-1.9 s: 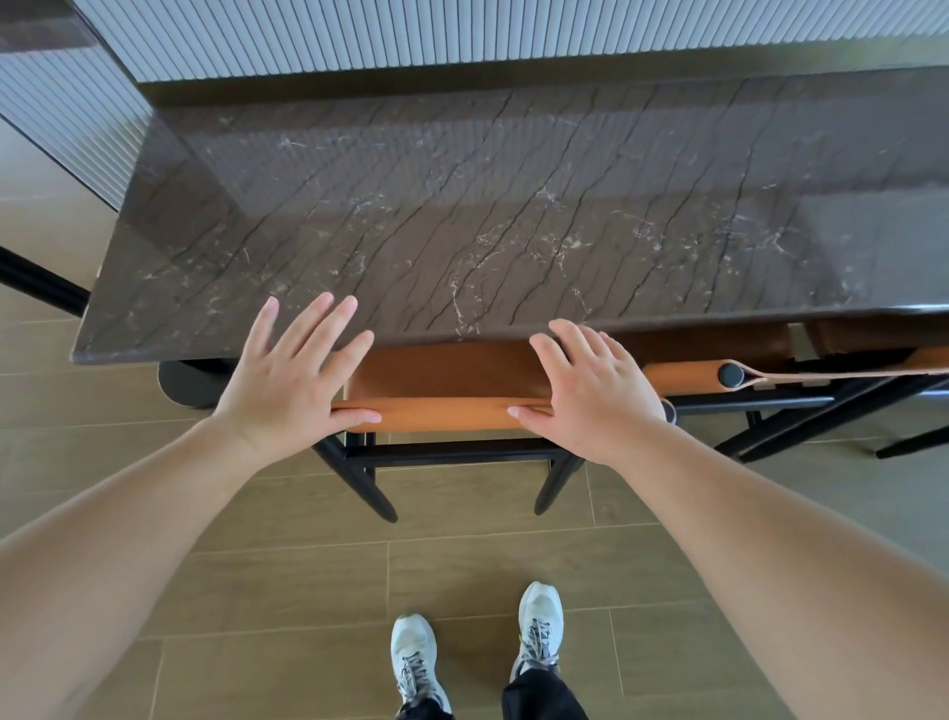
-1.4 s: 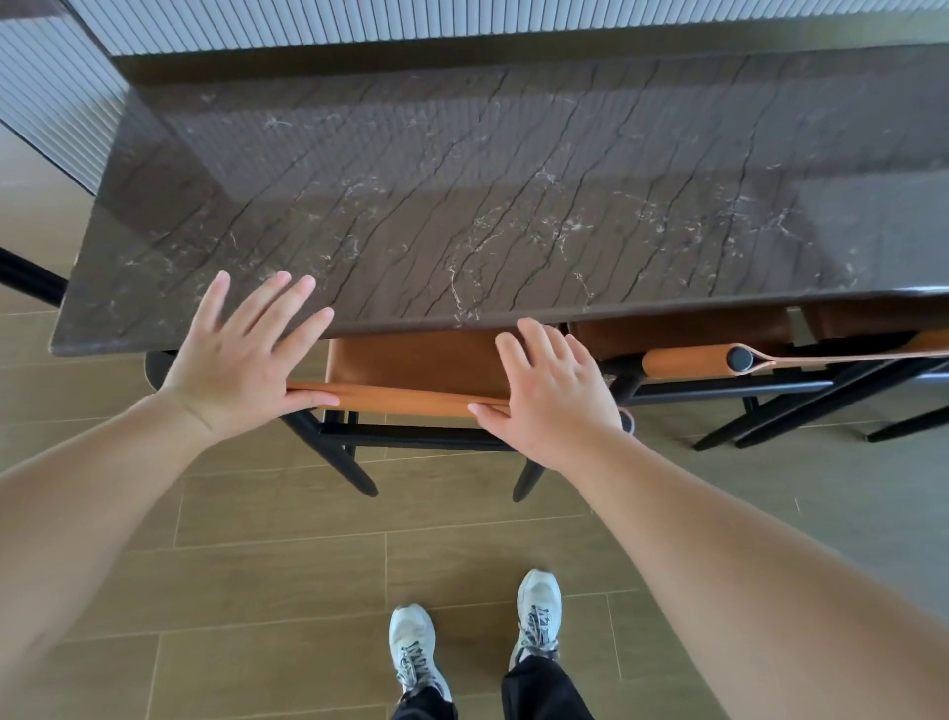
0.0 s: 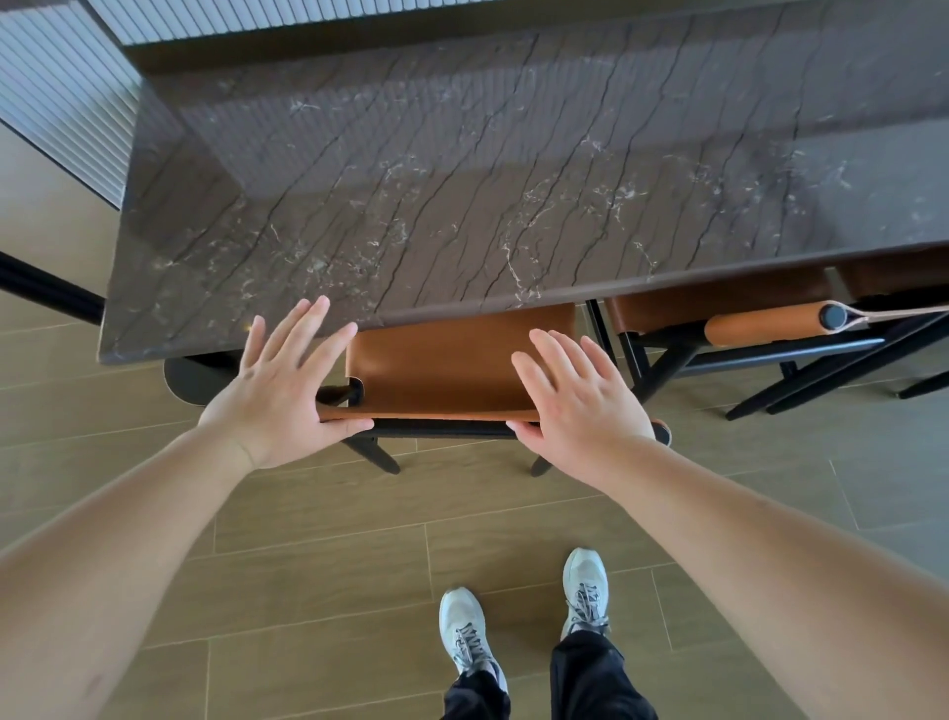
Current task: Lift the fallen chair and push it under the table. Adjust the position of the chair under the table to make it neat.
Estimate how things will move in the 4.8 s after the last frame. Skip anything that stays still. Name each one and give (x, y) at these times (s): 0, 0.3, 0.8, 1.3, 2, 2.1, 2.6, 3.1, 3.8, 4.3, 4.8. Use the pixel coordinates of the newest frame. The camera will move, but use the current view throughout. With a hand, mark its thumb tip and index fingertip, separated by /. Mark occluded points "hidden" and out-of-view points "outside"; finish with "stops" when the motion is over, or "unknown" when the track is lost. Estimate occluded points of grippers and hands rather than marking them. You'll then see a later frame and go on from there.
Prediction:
tan leather chair with black frame: (442, 404) (432, 395) (426, 379) (433, 376) (392, 370) (392, 370) (392, 370) (392, 370) (392, 370) (412, 383) (420, 383)
tan leather chair with black frame: (882, 316) (882, 316) (882, 316) (882, 316) (882, 316) (882, 316) (882, 316) (882, 316) (882, 316) (893, 317) (909, 310)
left hand: (368, 422)/(348, 323) (367, 419)/(334, 324) (366, 385)/(326, 292) (380, 378)/(334, 290) (459, 321)/(458, 299) (430, 319)/(448, 300) (550, 345)/(564, 323) (869, 275)/(811, 265) (721, 314)/(709, 284) (638, 358)/(660, 336) (635, 349)/(640, 338)
right hand: (520, 425)/(531, 360) (517, 407)/(526, 341) (508, 368)/(514, 303) (520, 356)/(529, 297) (544, 325)/(558, 296) (581, 312)/(571, 305) (729, 336)/(691, 326) outside (870, 279)/(853, 264) (826, 336)/(792, 311) (842, 324)/(807, 317)

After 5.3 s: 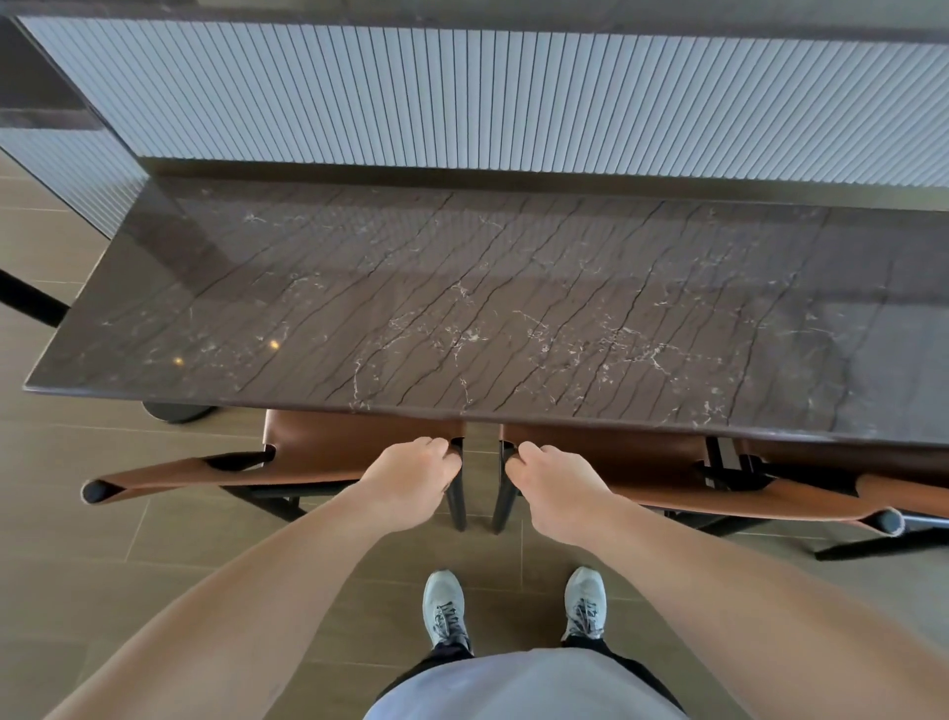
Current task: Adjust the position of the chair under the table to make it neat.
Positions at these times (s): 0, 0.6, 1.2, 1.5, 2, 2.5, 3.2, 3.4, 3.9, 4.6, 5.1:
tan leather chair with black frame: (304, 468) (358, 463) (334, 466) (328, 463) (325, 463) (328, 455) (329, 460) (334, 469) stops
tan leather chair with black frame: (682, 494) (643, 485) (643, 485) (643, 485) (643, 485) (643, 485) (643, 485) (643, 485) (643, 485) (643, 485) (657, 494)
left hand: (438, 480)/(441, 471) (314, 477)/(322, 459) (154, 499)/(183, 481) (147, 506)/(175, 484) (141, 490)/(183, 473) (163, 460)/(195, 454) (218, 465)/(231, 449) (317, 476)/(322, 430) (432, 406)/(456, 400) (624, 490)/(620, 485) (597, 504)/(589, 481)
right hand: (539, 493)/(517, 475) (427, 492)/(424, 465) (418, 480)/(398, 467) (407, 478)/(389, 472) (415, 476)/(397, 473) (418, 470)/(401, 470) (428, 477)/(410, 470) (389, 473)/(401, 454) (500, 434)/(494, 427) (786, 504)/(775, 494) (861, 527)/(840, 498)

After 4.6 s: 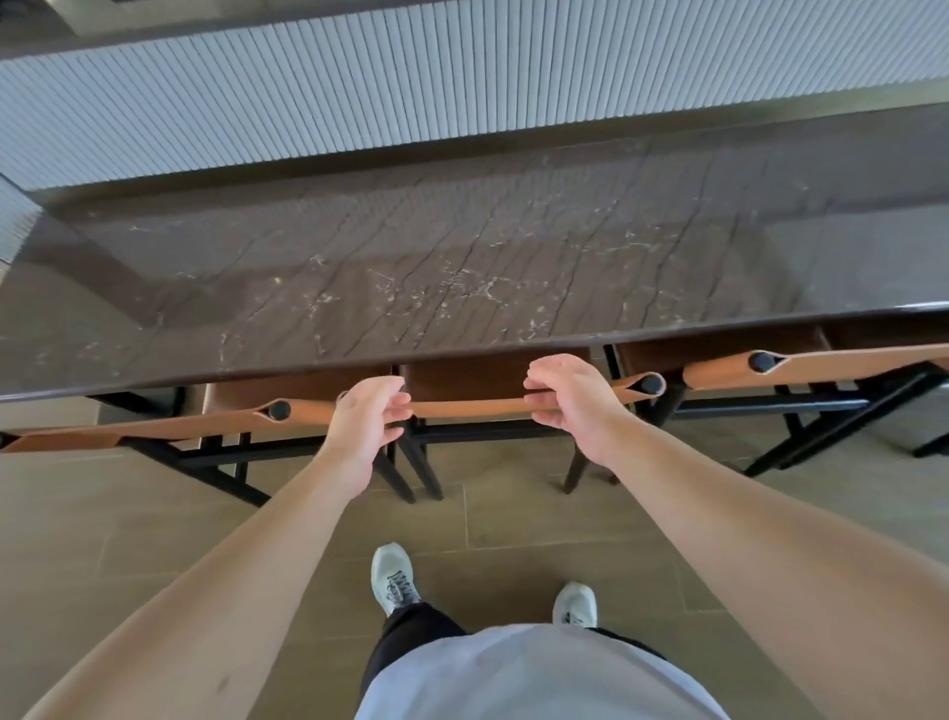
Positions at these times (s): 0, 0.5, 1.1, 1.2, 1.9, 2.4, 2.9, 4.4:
tan leather chair with black frame: (474, 407) (502, 408) (502, 407) (502, 408) (540, 398) (455, 411) stops
left hand: (396, 382)/(402, 382) (406, 409)/(406, 394) (380, 406)/(381, 407) (381, 406)/(385, 404) (562, 385)/(559, 366) (664, 342)/(673, 340) (710, 317)/(722, 317) (843, 327)/(833, 326)
right hand: (531, 371)/(528, 366) (625, 389)/(615, 371) (648, 382)/(631, 380) (650, 378)/(633, 378) (633, 400)/(619, 380) (745, 378)/(736, 364) (806, 350)/(801, 337) outside

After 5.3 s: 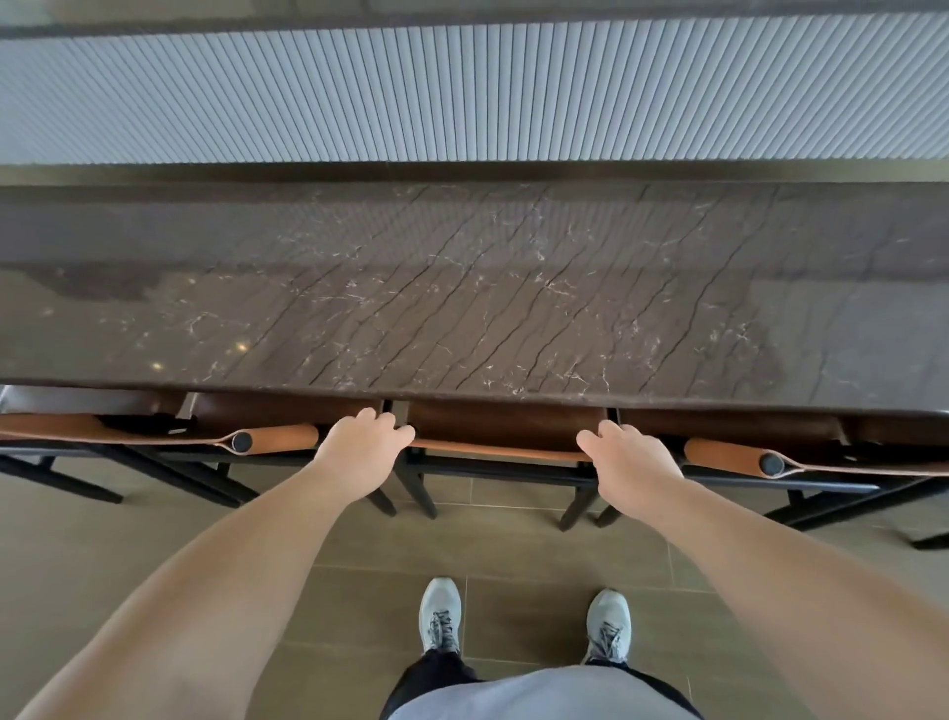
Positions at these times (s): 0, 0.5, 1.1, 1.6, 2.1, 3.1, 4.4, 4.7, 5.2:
tan leather chair with black frame: (497, 450) (494, 449) (483, 447) (482, 449) (480, 450) (505, 454) (473, 451) stops
left hand: (366, 443)/(396, 431) (357, 455)/(383, 447) (350, 450)/(373, 447) (353, 447)/(375, 446) (381, 440)/(375, 444) (260, 449)/(245, 444) (401, 385)/(410, 392) (509, 396)/(520, 405) (677, 461)/(688, 462)
right hand: (614, 464)/(597, 457) (620, 469)/(596, 459) (612, 465)/(585, 452) (607, 466)/(586, 457) (584, 464)/(575, 460) (331, 452)/(337, 434) (433, 411)/(445, 398) (564, 425)/(563, 419) (808, 485)/(797, 481)

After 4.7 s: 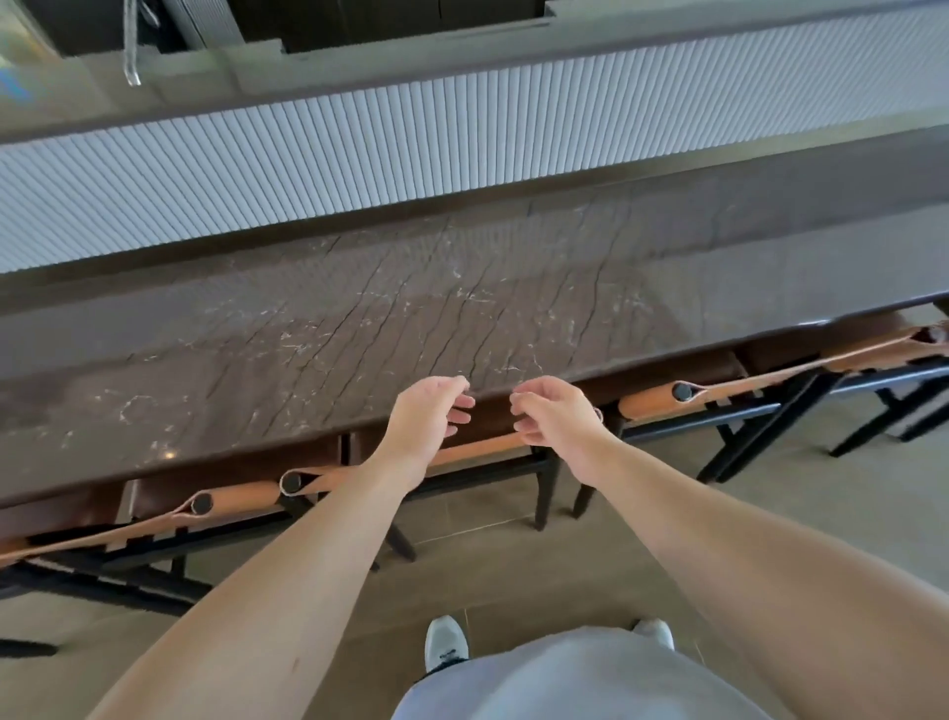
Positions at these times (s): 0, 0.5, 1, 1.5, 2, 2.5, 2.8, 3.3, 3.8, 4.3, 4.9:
tan leather chair with black frame: (474, 448) (474, 448) (474, 448) (474, 448) (444, 453) (436, 458) (436, 459) (431, 462) stops
tan leather chair with black frame: (778, 374) (778, 374) (778, 374) (778, 374) (779, 379) (779, 379) (782, 377) (784, 374) (792, 372) (821, 379) (821, 379)
left hand: (459, 383)/(470, 390) (610, 399)/(619, 399) (616, 386)/(626, 387) (598, 383)/(604, 385) (603, 423)/(598, 404) (600, 420)/(588, 415) (602, 418)/(588, 413) (603, 417)/(589, 409) (603, 416)/(592, 405) (660, 353)/(647, 362) (686, 331)/(701, 326)
right hand: (512, 397)/(510, 393) (711, 391)/(703, 391) (744, 380)/(736, 379) (703, 364)/(696, 366) (685, 400)/(671, 388) (694, 400)/(671, 388) (688, 398)/(673, 392) (683, 401)/(670, 392) (682, 403)/(663, 394) (673, 387)/(665, 377) (773, 329)/(750, 334)

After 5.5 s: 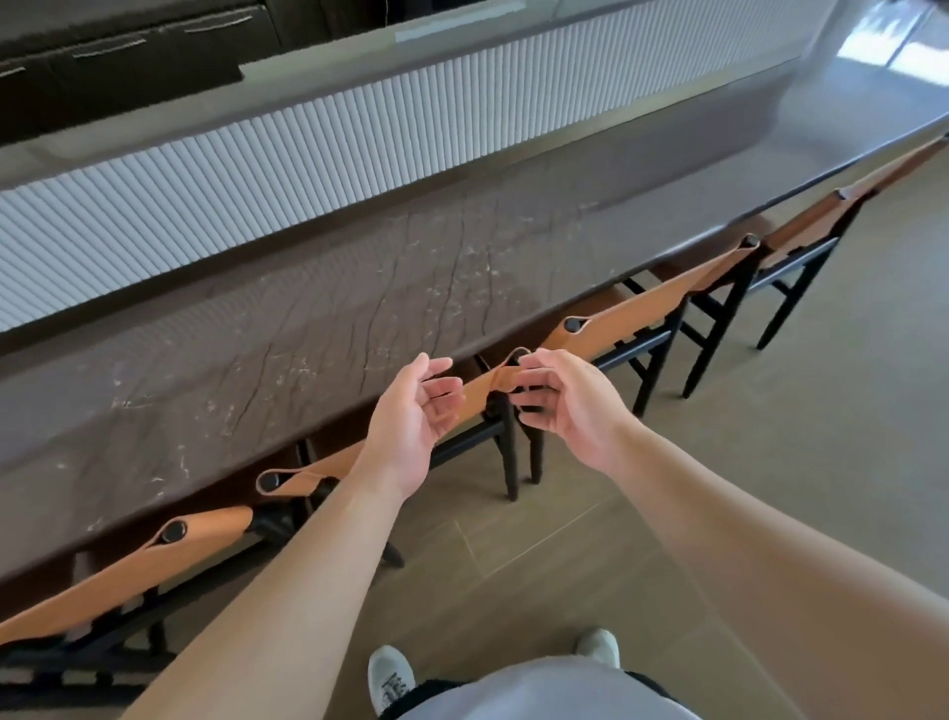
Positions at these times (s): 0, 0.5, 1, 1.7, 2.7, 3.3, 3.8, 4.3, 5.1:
tan leather chair with black frame: (363, 453) (363, 453) (363, 453) (363, 453) (411, 421) stops
tan leather chair with black frame: (645, 309) (645, 309) (645, 309) (645, 309) (655, 305) (655, 295) (660, 282) (683, 251) (683, 251)
left hand: (424, 363)/(452, 361) (571, 345)/(586, 344) (567, 284)/(576, 282) (536, 269)/(537, 279) (533, 358)/(517, 350) (534, 355)/(520, 347) (534, 355)/(520, 345) (518, 292)/(517, 293) (634, 241)/(643, 239)
right hand: (536, 355)/(516, 364) (668, 349)/(652, 350) (665, 278)/(651, 281) (567, 296)/(560, 292) (580, 331)/(566, 324) (585, 332)/(567, 325) (588, 332)/(567, 327) (553, 288)/(547, 292) (708, 238)/(688, 247)

